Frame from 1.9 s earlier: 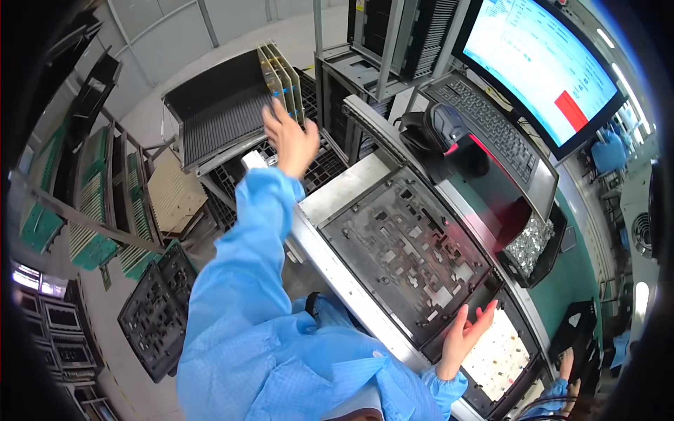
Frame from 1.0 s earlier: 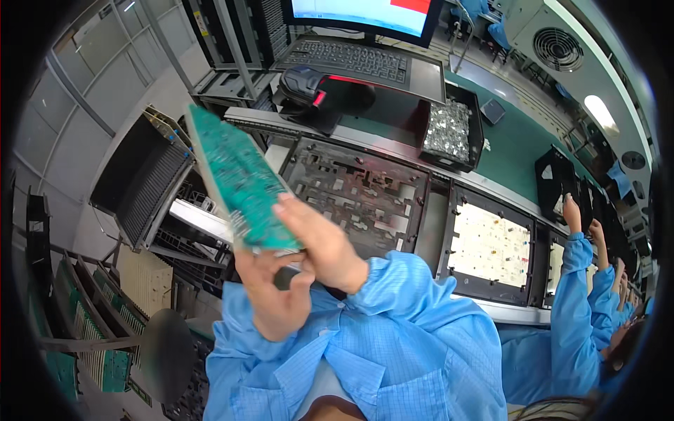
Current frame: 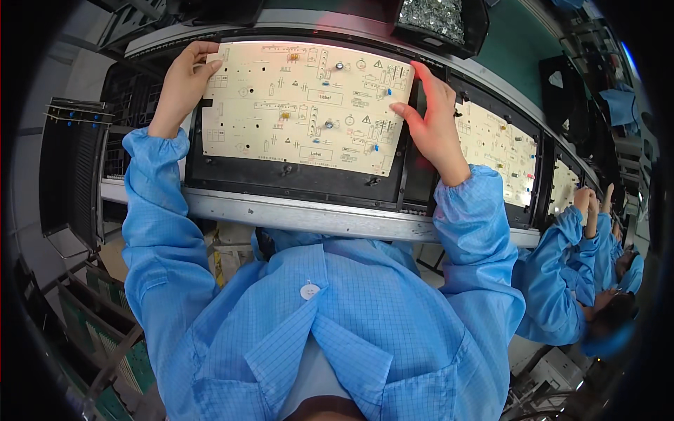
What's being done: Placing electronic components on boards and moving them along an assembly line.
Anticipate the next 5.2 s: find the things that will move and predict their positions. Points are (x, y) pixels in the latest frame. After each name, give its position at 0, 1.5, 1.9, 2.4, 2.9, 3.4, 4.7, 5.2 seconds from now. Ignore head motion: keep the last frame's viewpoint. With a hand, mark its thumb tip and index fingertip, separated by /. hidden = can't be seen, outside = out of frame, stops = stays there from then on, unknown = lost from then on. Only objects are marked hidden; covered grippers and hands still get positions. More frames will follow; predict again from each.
black board carrier tray: (300, 174) (300, 174) (300, 174) (300, 174) (300, 174) (300, 174) (300, 174) (295, 121)
left hand: (219, 62)/(220, 50) (283, 171)/(278, 141) (291, 176)/(291, 165) (285, 160)/(289, 157) (216, 165)/(217, 150) (228, 151)/(224, 148) (251, 58)/(254, 55) (215, 56)/(220, 49)
right hand: (399, 105)/(413, 65) (411, 67)/(412, 61) (406, 79)/(413, 73) (402, 153)/(407, 144) (386, 193)/(389, 177) (381, 162)/(385, 162) (347, 184)/(331, 159) (330, 61)/(322, 56)

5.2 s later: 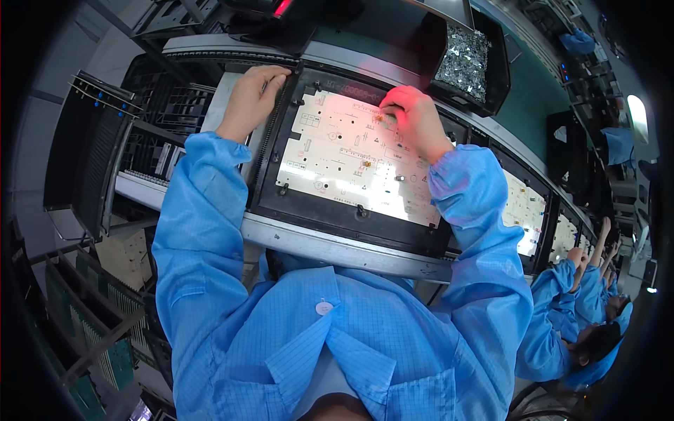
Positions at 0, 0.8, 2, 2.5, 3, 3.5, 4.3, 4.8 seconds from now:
black board carrier tray: (361, 165) (416, 184) stops
bunch of small metal terminals: hidden (464, 68) (431, 164) (434, 171) stops
left hand: (282, 77)/(287, 72) (275, 76)/(280, 68) (283, 87)/(285, 83) (338, 99)/(339, 92) (429, 171)/(427, 161) (431, 133)/(428, 131) (432, 136)/(428, 135) (439, 138)/(437, 134)
right hand: (391, 111)/(384, 104) (459, 66)/(460, 62) (437, 158)/(432, 155) (469, 178)/(466, 171) (468, 173)/(464, 168) (473, 173)/(470, 166) (478, 174)/(473, 168) (469, 165)/(467, 159)

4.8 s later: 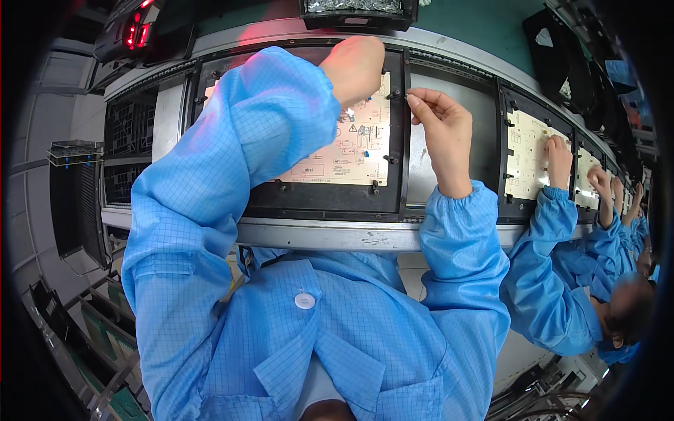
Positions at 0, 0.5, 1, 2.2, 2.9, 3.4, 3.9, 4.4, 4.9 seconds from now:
cream circuit board with green underside: (342, 149) (342, 149) (342, 149) (342, 149) (342, 149) (342, 149) (342, 149) (330, 148) (356, 134)
black board carrier tray: (332, 163) (332, 163) (332, 163) (332, 163) (332, 163) (332, 163) (332, 163) (323, 153) (352, 148)
left hand: (366, 75)/(365, 71) (346, 117)/(354, 111) (336, 83)/(341, 80) (364, 73)/(350, 78) (373, 88)/(360, 84) outside outside (358, 107)/(357, 105) (244, 149)/(264, 125)
right hand: (411, 96)/(409, 90) (389, 74)/(402, 54) (389, 75)/(403, 54) (395, 111)/(401, 109) (399, 77)/(407, 63) (399, 81)/(413, 66) (410, 104)/(420, 88) (415, 124)/(425, 103) (456, 141)/(472, 117)

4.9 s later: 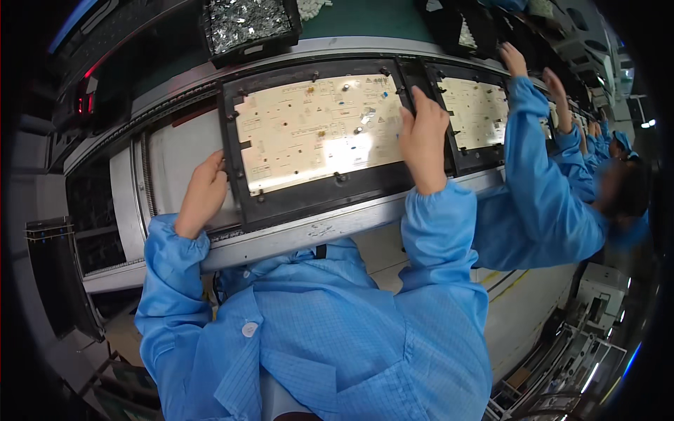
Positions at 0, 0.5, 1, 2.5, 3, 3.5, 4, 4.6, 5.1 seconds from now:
cream circuit board with green underside: (320, 128) (334, 119) (428, 104) stops
black board carrier tray: (321, 139) (338, 128) (443, 110) stops
black board carrier tray: hidden hidden (234, 415) (224, 152) (250, 152) stops
cream circuit board with green underside: hidden hidden hidden (39, 223) (34, 231) (28, 271) (137, 138) (238, 134) (243, 145)
left hand: (219, 174)/(233, 149) (255, 171)/(270, 159) (224, 412)/outside (145, 188)/(153, 200) (55, 212)/(40, 238) (51, 251)/(34, 271) unknown
right hand: (402, 114)/(409, 91) (319, 176)/(295, 145) (216, 338)/(203, 333) (337, 159)/(340, 131) (352, 134)/(362, 87) (229, 206)/(190, 153) (244, 154)/(222, 131) (323, 106)/(320, 56) (332, 101)/(320, 63)

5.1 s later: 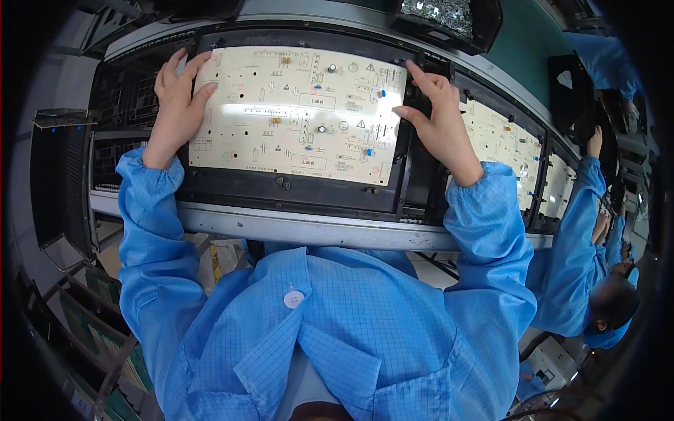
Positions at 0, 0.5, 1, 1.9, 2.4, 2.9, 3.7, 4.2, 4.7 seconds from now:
left hand: (205, 83)/(203, 53) (287, 157)/(305, 120) (300, 158)/(314, 119) (301, 187)/(296, 168) (295, 178)/(283, 162) (220, 157)/(212, 156) (207, 89)/(212, 76) (222, 59)/(219, 54) (233, 51)/(237, 45)
right hand: (405, 106)/(410, 64) (418, 106)/(410, 89) (408, 97)/(407, 88) (404, 168)/(405, 149) (394, 178)/(396, 164) (306, 175)/(270, 153) (274, 174)/(254, 147) stops

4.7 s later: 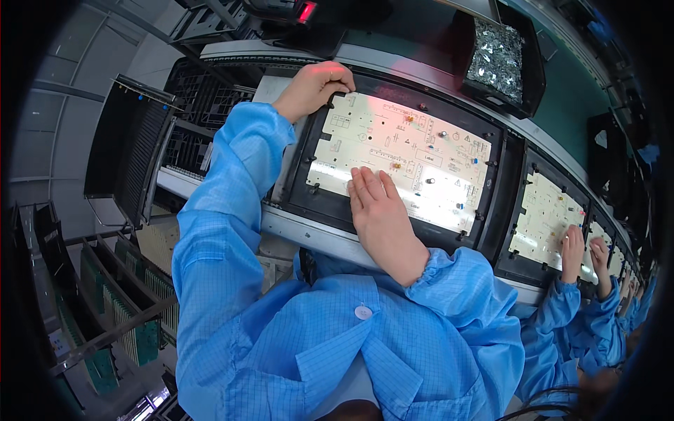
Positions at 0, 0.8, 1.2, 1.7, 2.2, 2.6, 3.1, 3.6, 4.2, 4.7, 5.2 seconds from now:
bunch of small metal terminals: hidden hidden hidden (476, 70) (475, 103) (470, 157) (456, 166) (441, 175) (441, 175) (441, 175) hidden
left hand: (345, 88)/(350, 84) (338, 143)/(374, 125) (336, 144)/(376, 125) (311, 147)/(347, 118) (303, 181)/(306, 156) (292, 176)/(289, 161) (440, 169)/(442, 158) (459, 138)/(456, 135) (460, 135)/(453, 131) (467, 140)/(455, 138) (430, 159)/(435, 157)
right hand: (364, 210)/(358, 181) (496, 134)/(498, 128) (489, 138)/(496, 147) (475, 69)/(482, 64) (471, 101)/(472, 104) (474, 157)/(472, 157) (497, 179)/(491, 172) (509, 196)/(505, 188) (516, 196)/(512, 187) (511, 184)/(507, 177) (483, 149)/(484, 138)

